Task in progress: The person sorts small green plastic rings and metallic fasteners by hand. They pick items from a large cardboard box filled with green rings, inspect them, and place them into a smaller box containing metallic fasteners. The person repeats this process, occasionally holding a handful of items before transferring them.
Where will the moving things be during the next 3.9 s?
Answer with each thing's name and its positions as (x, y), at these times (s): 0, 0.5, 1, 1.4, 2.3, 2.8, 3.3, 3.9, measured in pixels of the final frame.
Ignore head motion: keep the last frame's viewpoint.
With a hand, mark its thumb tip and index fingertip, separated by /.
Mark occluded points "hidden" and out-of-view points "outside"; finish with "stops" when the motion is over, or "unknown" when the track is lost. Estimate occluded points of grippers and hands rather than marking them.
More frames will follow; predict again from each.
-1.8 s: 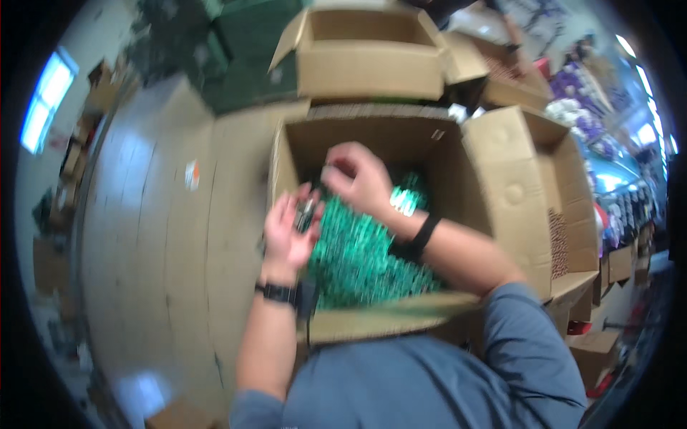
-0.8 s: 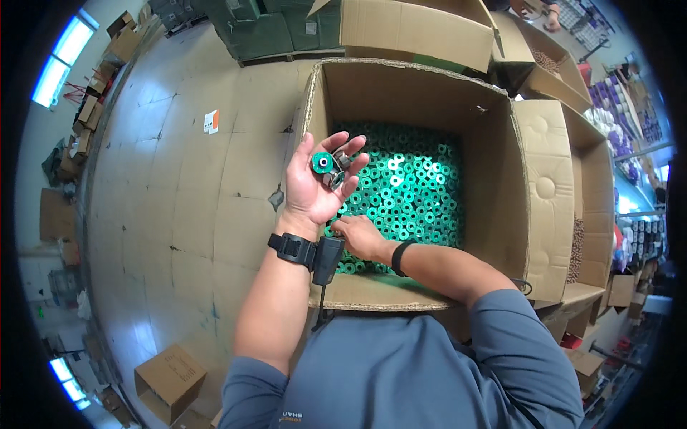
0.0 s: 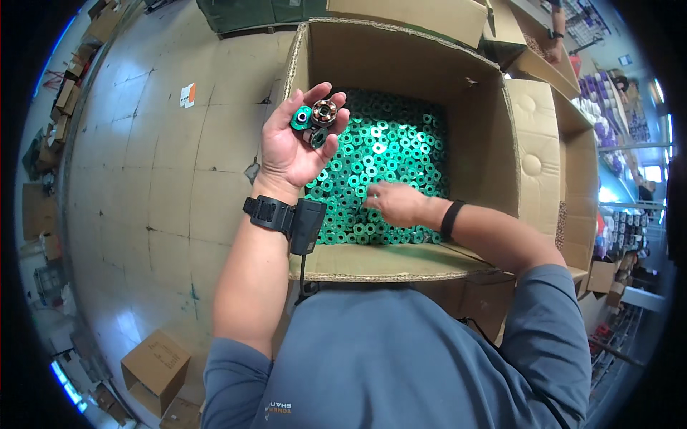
handful of green-capped metal ring parts: (315, 120) (331, 132) (328, 128) (321, 120) (325, 123) (327, 135) (349, 151) (330, 144)
green-capped copper coil ring: hidden hidden hidden hidden hidden (364, 143) (376, 137) (505, 279)
left hand: (291, 92)/(324, 86) (322, 107)/(343, 96) (303, 93)/(339, 98) (300, 91)/(328, 93) (303, 96)/(329, 95) (315, 107)/(334, 100) (355, 129)/(368, 124) (317, 112)/(341, 114)
right hand: (381, 208)/(369, 200) (376, 208)/(377, 197) (356, 122)/(360, 106) (347, 224)/(325, 200) (337, 218)/(329, 209) (364, 156)/(363, 142) (383, 150)/(375, 124) (516, 289)/(510, 274)

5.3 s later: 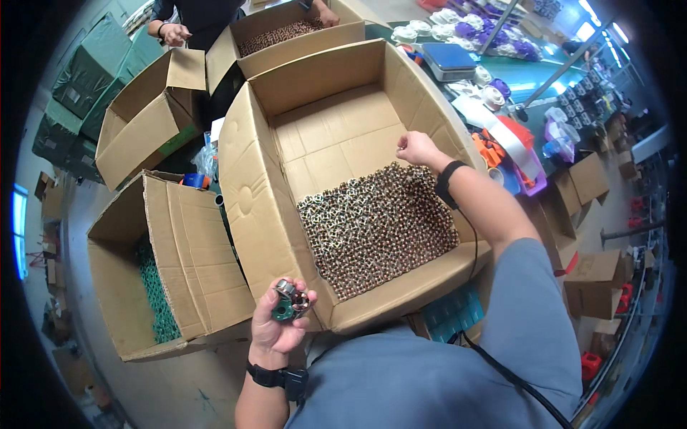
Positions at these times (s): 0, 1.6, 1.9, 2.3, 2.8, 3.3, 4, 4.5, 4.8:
handful of green-capped metal ring parts: (289, 302) (337, 265) (334, 262) (338, 259) (351, 263) (338, 271) (340, 266) (340, 266) (335, 268)
green-capped copper coil ring: (400, 149) (412, 160) hidden hidden hidden hidden hidden hidden hidden
green-capped copper coil ring: hidden hidden hidden hidden hidden (395, 186) (412, 159) (406, 160) hidden
left hand: (267, 292)/(284, 283) (315, 251)/(333, 253) (324, 257)/(331, 247) (334, 234)/(348, 234) (353, 235)/(363, 234) (336, 254)/(339, 250) (346, 257)/(346, 250) (344, 257)/(343, 249) (340, 260)/(338, 250)
right hand: (399, 154)/(401, 147) (413, 156)/(411, 153) (406, 168)/(408, 168) (362, 258)/(351, 235) (371, 256)/(367, 240) (405, 196)/(399, 190) (416, 158)/(414, 157) (413, 158)/(407, 158) (403, 168)/(396, 161)

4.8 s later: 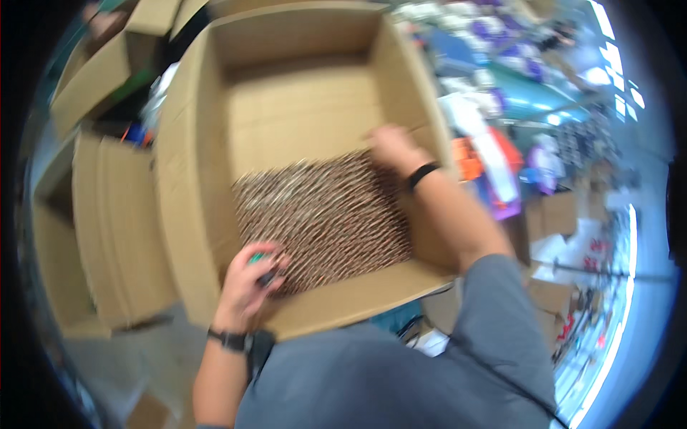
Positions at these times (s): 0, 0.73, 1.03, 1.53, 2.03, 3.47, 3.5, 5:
handful of green-capped metal ring parts: (263, 268) (260, 268) (265, 267) (276, 263) (263, 259) (274, 262) (272, 263) (269, 255)
left hand: (269, 260)/(270, 246) (263, 245)/(272, 234) (269, 247)/(277, 237) (280, 254)/(284, 240) (243, 236)/(267, 225) (262, 240)/(280, 242) (263, 240)/(279, 242) (241, 231)/(261, 219)
right hand: (372, 156)/(366, 145) (281, 270)/(273, 255) (296, 215)/(288, 193) (247, 166)/(245, 163) (238, 177)/(230, 167) (272, 227)/(261, 206) (272, 218)/(261, 198) (270, 252)/(264, 236)

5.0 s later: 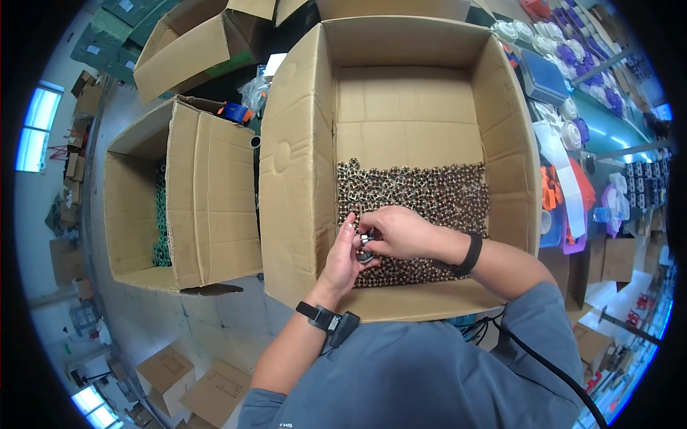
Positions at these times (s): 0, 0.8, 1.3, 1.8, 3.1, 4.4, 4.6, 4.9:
left hand: (344, 224)/(360, 216) (340, 222)/(356, 218) (333, 222)/(354, 215) (335, 222)/(344, 214) (141, 333)/(137, 315) (188, 222)/(189, 213) (187, 225)/(187, 217) (180, 234)/(178, 227)
right hand: (369, 248)/(364, 232) (369, 165)/(365, 156) (359, 243)/(354, 232) (375, 194)/(370, 184) (311, 266)/(303, 246) (162, 248)/(169, 236) (162, 249)/(171, 240) (163, 252)/(172, 245)

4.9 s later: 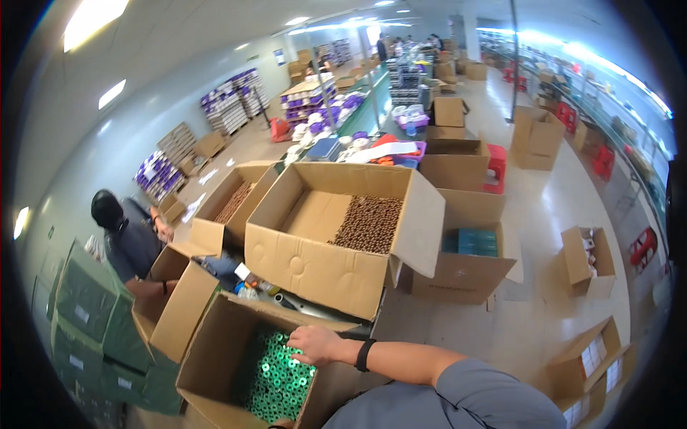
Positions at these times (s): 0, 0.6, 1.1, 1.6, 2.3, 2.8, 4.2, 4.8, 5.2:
left hand: (299, 422)/(293, 424) outside outside (286, 410)/(280, 411) (218, 391)/(213, 389) (223, 394)/(216, 391) (223, 392)/(215, 389) (217, 388)/(212, 386) (198, 415)/(208, 401)
right hand: (294, 357)/(295, 347) (295, 357)/(300, 350) (296, 357)/(303, 351) (296, 354)/(298, 350) (272, 408)/(266, 407) outside outside (282, 420)/(272, 418) (210, 405)/(193, 399)

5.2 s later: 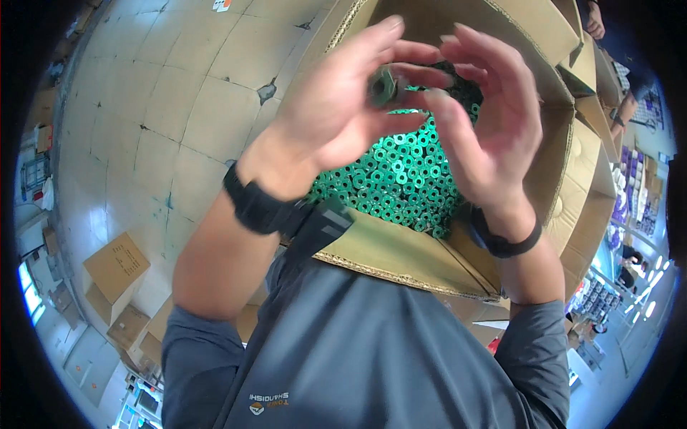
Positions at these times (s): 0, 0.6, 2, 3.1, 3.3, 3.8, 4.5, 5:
handful of green-capped metal ring parts: (384, 88) (273, 182) (270, 179) (260, 229) (257, 241) (262, 234) (270, 227) (273, 217)
left hand: (382, 19)/(429, 54) (205, 160)/(264, 139) (208, 164)/(268, 140) (235, 220)/(253, 199) (239, 241)/(249, 206) (236, 227)/(261, 192) (225, 203)/(274, 194) (223, 197)/(278, 175)
right hand: (447, 89)/(466, 37) (314, 176)/(321, 160) (318, 160)/(325, 156) (386, 135)/(378, 118) (341, 178)/(326, 160) (317, 190)/(314, 172) (339, 180)/(321, 164) (335, 179)/(328, 164)

